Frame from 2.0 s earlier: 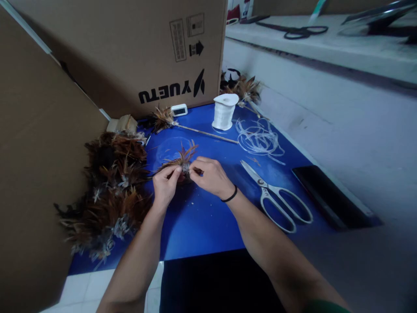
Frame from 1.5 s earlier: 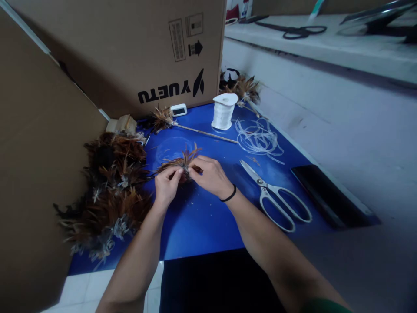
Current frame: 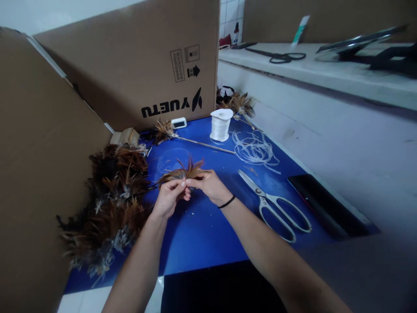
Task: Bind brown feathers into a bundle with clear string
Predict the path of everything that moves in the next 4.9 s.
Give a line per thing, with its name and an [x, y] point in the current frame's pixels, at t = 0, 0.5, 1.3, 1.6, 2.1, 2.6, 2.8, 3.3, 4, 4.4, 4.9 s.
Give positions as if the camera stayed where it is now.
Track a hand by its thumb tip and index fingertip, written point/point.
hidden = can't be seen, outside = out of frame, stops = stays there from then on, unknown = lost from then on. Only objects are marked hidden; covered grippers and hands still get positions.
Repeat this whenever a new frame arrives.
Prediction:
brown feather bundle: [186, 173] [186, 172] [165, 160] [165, 160] [162, 160] [163, 160] [163, 160] [167, 162] [179, 170] [180, 170] [183, 169]
left hand: [187, 183]/[188, 186] [186, 182]/[189, 185] [166, 173]/[168, 174] [166, 173]/[169, 173] [166, 173]/[167, 173] [165, 173]/[168, 173] [165, 173]/[168, 173] [170, 174]/[172, 174] [183, 179]/[184, 180] stops
right hand: [185, 182]/[185, 182] [186, 179]/[186, 179] [190, 191]/[188, 193] [182, 199]/[183, 196] [185, 190]/[185, 189] [181, 185]/[185, 181] [183, 180]/[185, 181] [188, 173]/[190, 174] [185, 177]/[183, 177] stops

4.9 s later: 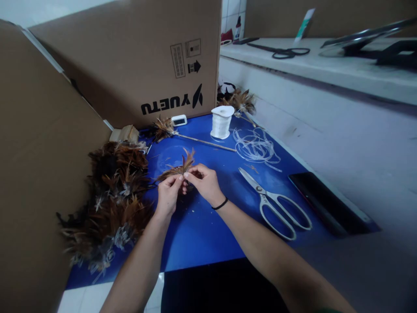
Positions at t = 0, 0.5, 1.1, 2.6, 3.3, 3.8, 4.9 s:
brown feather bundle: [184, 167] [181, 168] [181, 169] [174, 160] [167, 158] stops
left hand: [183, 177]/[185, 179] [183, 176]/[185, 179] [185, 178]/[186, 180] [173, 174]/[174, 175] [168, 172]/[170, 173] stops
right hand: [186, 174]/[187, 175] [188, 172]/[188, 173] [188, 173]/[188, 176] [200, 175]/[197, 175] [188, 179]/[189, 181] [194, 176]/[192, 178] [194, 176]/[194, 178]

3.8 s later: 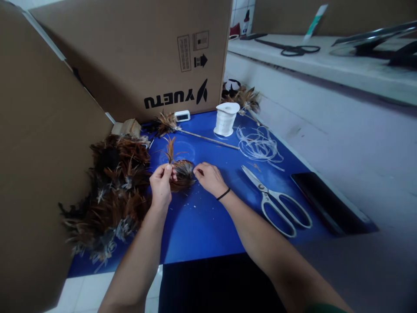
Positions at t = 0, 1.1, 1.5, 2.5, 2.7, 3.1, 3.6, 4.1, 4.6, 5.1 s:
brown feather bundle: [170, 153] [171, 154] [181, 161] [184, 162] [186, 163] [187, 163] [188, 165] [189, 166] [189, 165] [184, 162]
left hand: [172, 166]/[174, 167] [174, 166]/[175, 168] [184, 169]/[187, 173] [185, 170]/[186, 174] [187, 171]/[188, 176] [187, 171]/[188, 175] [188, 172]/[190, 177] [189, 173]/[191, 178] [189, 173]/[191, 178] [182, 171]/[184, 173]
right hand: [197, 172]/[194, 174] [197, 172]/[197, 174] [187, 179]/[190, 182] [194, 164]/[197, 166] [195, 162]/[199, 165] [195, 167]/[196, 168] [197, 169]/[198, 169] [197, 169]/[200, 169] [195, 169]/[198, 170] [191, 172]/[190, 169]

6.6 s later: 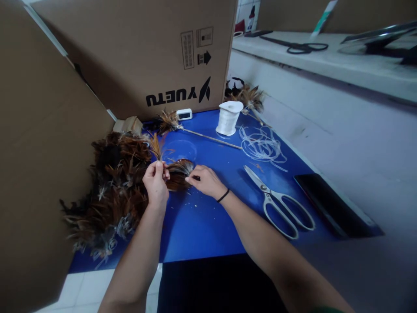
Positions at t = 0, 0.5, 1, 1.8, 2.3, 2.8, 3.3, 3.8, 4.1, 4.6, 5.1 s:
brown feather bundle: [158, 150] [160, 150] [163, 150] [183, 160] [183, 161] [184, 162] [189, 164] [189, 164] [190, 164] [190, 164] [186, 160]
left hand: [163, 162]/[165, 164] [164, 162]/[167, 165] [167, 163]/[170, 165] [183, 167]/[184, 169] [183, 168]/[183, 170] [181, 167]/[182, 171] [186, 172]/[188, 172] [186, 172]/[188, 170] [187, 173]/[189, 170] [188, 172]/[189, 171] [185, 168]/[185, 172]
right hand: [188, 177]/[189, 180] [191, 171]/[188, 174] [194, 172]/[190, 167] [192, 169]/[191, 172] [196, 168]/[195, 169] [197, 164]/[198, 165] [198, 165]/[196, 165] [197, 168]/[194, 167] [197, 168]/[193, 168] [197, 167]/[195, 167] [193, 169]/[194, 165]

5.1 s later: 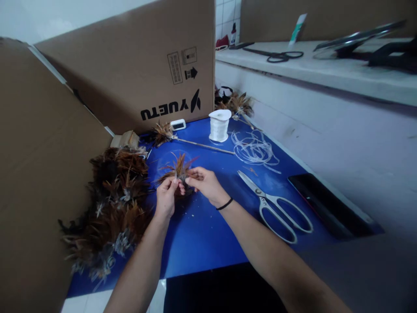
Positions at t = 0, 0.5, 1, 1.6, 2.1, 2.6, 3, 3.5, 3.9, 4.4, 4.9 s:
brown feather bundle: [179, 170] [176, 176] [171, 174] [173, 170] [174, 172] [177, 172] [173, 169] [179, 175] stops
piece of clear string: hidden hidden hidden [269, 162] [272, 158] [295, 148] [223, 159] [190, 183] [190, 181] stops
left hand: [179, 179]/[180, 182] [180, 182]/[179, 190] [177, 184]/[173, 188] [176, 183]/[173, 185] [178, 183]/[175, 186] [179, 183]/[178, 186] [177, 181]/[176, 182] [182, 181]/[183, 184] stops
right hand: [186, 179]/[188, 175] [179, 186]/[178, 180] [180, 189]/[177, 183] [273, 169]/[267, 167] [278, 159]/[276, 161] [297, 124]/[301, 123] [228, 163]/[227, 164] [193, 184]/[193, 185] [193, 180]/[194, 180] [197, 178]/[197, 177] [197, 177]/[196, 177]

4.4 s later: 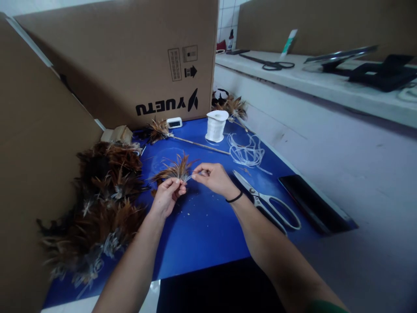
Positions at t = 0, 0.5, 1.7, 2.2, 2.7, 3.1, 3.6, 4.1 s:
piece of clear string: [189, 177] [189, 177] [187, 183] [189, 185] [192, 186] [188, 181] [183, 180] [187, 179]
left hand: [182, 181]/[182, 183] [182, 181]/[183, 182] [186, 186]/[188, 192] [187, 187]/[191, 192] [190, 193]/[194, 195] [183, 183]/[186, 185] [178, 182]/[182, 178] [182, 182]/[184, 181]
right hand: [195, 176]/[194, 176] [195, 174]/[193, 175] [193, 180]/[191, 183] [191, 183]/[191, 183] [194, 181]/[192, 185] [189, 180]/[185, 177] [181, 177]/[182, 179] [187, 175]/[194, 179]

